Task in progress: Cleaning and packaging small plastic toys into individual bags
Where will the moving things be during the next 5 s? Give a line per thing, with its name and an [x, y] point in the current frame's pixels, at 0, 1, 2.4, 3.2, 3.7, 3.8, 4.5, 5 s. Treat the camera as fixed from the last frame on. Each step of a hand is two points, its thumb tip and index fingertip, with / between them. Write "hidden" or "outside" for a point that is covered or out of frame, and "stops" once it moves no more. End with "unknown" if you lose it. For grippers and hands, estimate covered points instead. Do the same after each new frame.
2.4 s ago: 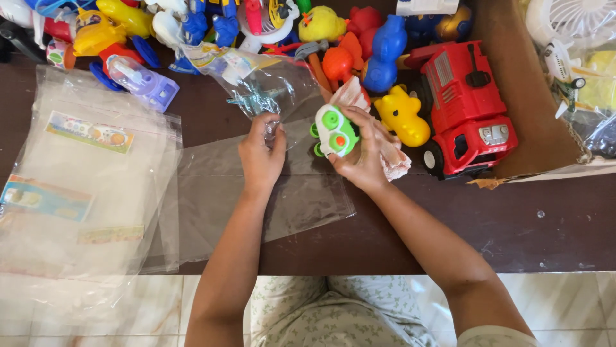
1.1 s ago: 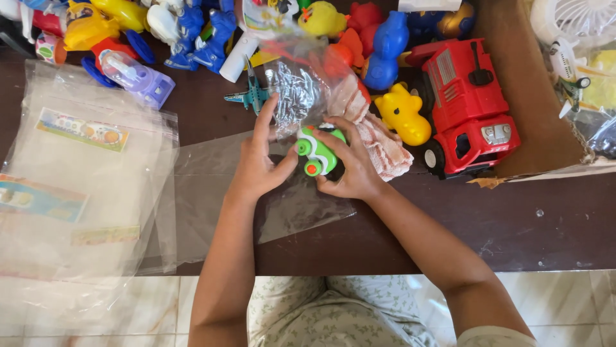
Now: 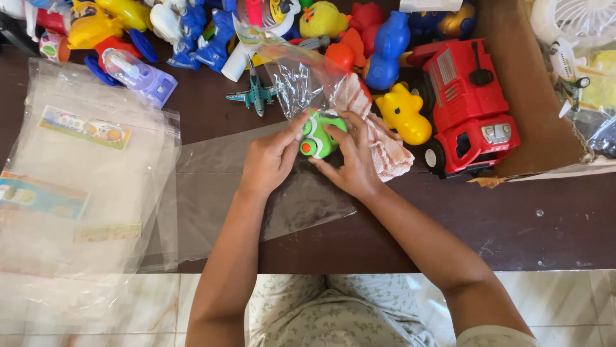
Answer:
green and white toy car: [321, 135] [306, 141] [310, 133] [309, 128] [298, 134] [301, 135] [309, 130] [308, 126]
clear plastic bag with colorful header card: [298, 82] [269, 94] [263, 109] [256, 109] [255, 100] [257, 100] [275, 98] [253, 95]
left hand: [297, 135]/[312, 115] [315, 154]/[283, 101] [309, 111]/[304, 114] [298, 142]/[290, 114] [302, 159]/[288, 116] [305, 158]/[290, 116] [307, 138]/[294, 119] [284, 128]/[287, 108]
right hand: [310, 156]/[326, 125] [303, 166]/[318, 132] [320, 154]/[320, 131] [331, 136]/[335, 111] [322, 147]/[321, 140] [327, 144]/[327, 140] [327, 143]/[335, 130] [318, 145]/[330, 117]

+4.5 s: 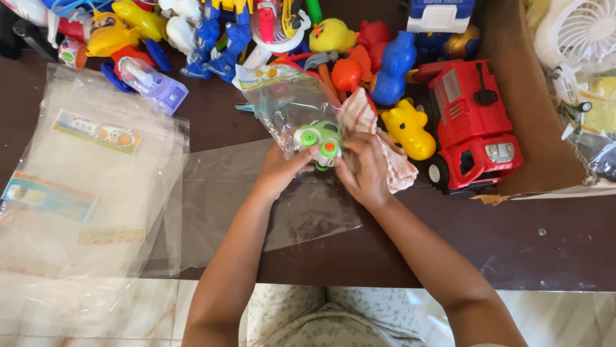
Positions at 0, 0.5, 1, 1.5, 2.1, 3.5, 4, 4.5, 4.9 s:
green and white toy car: [320, 142] [319, 138] [321, 139] [319, 143] [321, 140] [315, 140] [294, 131] [297, 107] [333, 134]
clear plastic bag with colorful header card: [289, 111] [268, 107] [270, 111] [275, 106] [274, 113] [289, 123] [283, 122] [309, 144] [319, 170]
left hand: [317, 150]/[305, 131] [297, 139]/[299, 120] [315, 155]/[304, 127] [318, 153]/[301, 131] [301, 133]/[303, 127] [285, 127]/[313, 145] [238, 119]/[301, 136] [231, 114]/[235, 104] [297, 98]/[292, 92]
right hand: [337, 155]/[345, 143] [328, 156]/[341, 130] [335, 155]/[352, 134] [346, 146]/[346, 148] [326, 164]/[346, 146] [354, 148]/[356, 134] [335, 132]/[323, 137] [328, 85]/[326, 80] [374, 89]/[373, 87]

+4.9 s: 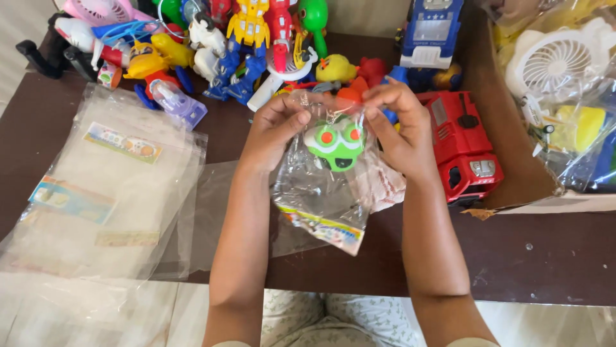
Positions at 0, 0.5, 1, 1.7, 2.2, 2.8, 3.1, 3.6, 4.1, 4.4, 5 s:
green and white toy car: [335, 144] [338, 159] [327, 178] [347, 147] [325, 83] [330, 90] [335, 97] [342, 91] [339, 88] [284, 84] [330, 80]
clear plastic bag with colorful header card: [322, 173] [320, 177] [320, 177] [345, 146] [326, 83] [326, 84] [329, 85] [330, 85] [332, 91] [297, 91] [351, 77]
left hand: [307, 115]/[303, 111] [322, 116]/[320, 119] [345, 136]/[346, 138] [284, 86]/[284, 100] [311, 89]/[317, 93] [329, 96]/[317, 87] [340, 107]/[318, 79] [352, 115]/[322, 75] [328, 106]/[330, 93] [277, 91]/[294, 95] [338, 97]/[355, 108]
right hand: [368, 109]/[367, 107] [375, 140]/[372, 137] [356, 190]/[357, 186] [371, 117]/[377, 121] [362, 120]/[367, 122] [351, 131]/[354, 108] [347, 128]/[355, 119] [355, 110]/[356, 113] [349, 114]/[344, 108] [378, 112]/[382, 104] [392, 97]/[394, 99]

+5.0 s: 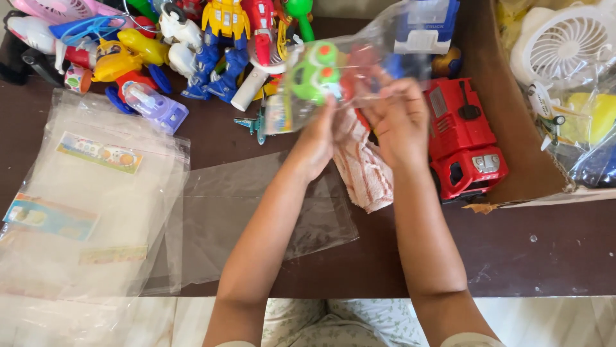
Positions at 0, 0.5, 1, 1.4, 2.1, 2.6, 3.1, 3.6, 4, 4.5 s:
green and white toy car: [320, 73] [343, 134] [339, 135] [347, 131] [334, 111] [280, 95] [322, 123] [324, 121] [338, 134] [331, 135]
clear plastic bag with colorful header card: [342, 69] [353, 106] [350, 100] [353, 95] [344, 74] [272, 64] [344, 91] [347, 91] [346, 105] [334, 115]
left hand: [329, 91]/[347, 102] [325, 116]/[306, 69] [324, 97]/[315, 96] [319, 94]/[315, 86] [300, 86]/[303, 87] [230, 77]/[232, 79] [298, 92]/[300, 96] [294, 91]/[293, 94] [313, 95]/[309, 103] [305, 98]/[306, 107]
right hand: [386, 90]/[389, 92] [396, 97]/[399, 96] [403, 89]/[421, 67] [379, 95]/[379, 95] [368, 101]/[370, 96] [396, 89]/[398, 92] [386, 93]/[388, 96] [394, 89]/[398, 91] [394, 89]/[399, 95] [380, 106]/[362, 104]

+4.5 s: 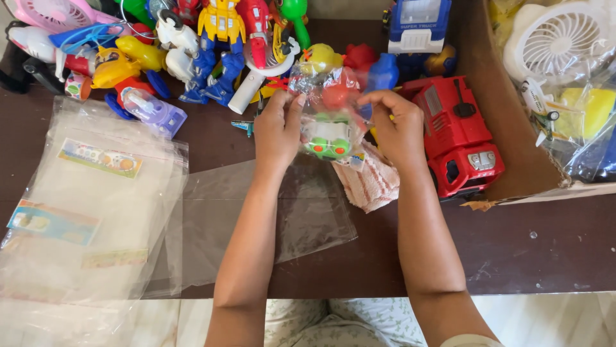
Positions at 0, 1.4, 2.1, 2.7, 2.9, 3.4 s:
green and white toy car: [328, 136] [349, 111] [333, 77] [346, 78] [380, 69] hidden
clear plastic bag with colorful header card: [330, 116] [347, 116] [333, 100] [346, 99] [374, 88] hidden
left hand: [301, 99]/[302, 108] [348, 136]/[325, 92] [308, 91]/[325, 100] [309, 90]/[332, 88] [306, 91]/[344, 86] [334, 113]/[349, 92]
right hand: [376, 106]/[358, 103] [349, 148]/[362, 111] [344, 113]/[325, 101] [353, 109]/[338, 96] [389, 93]/[378, 79] unknown

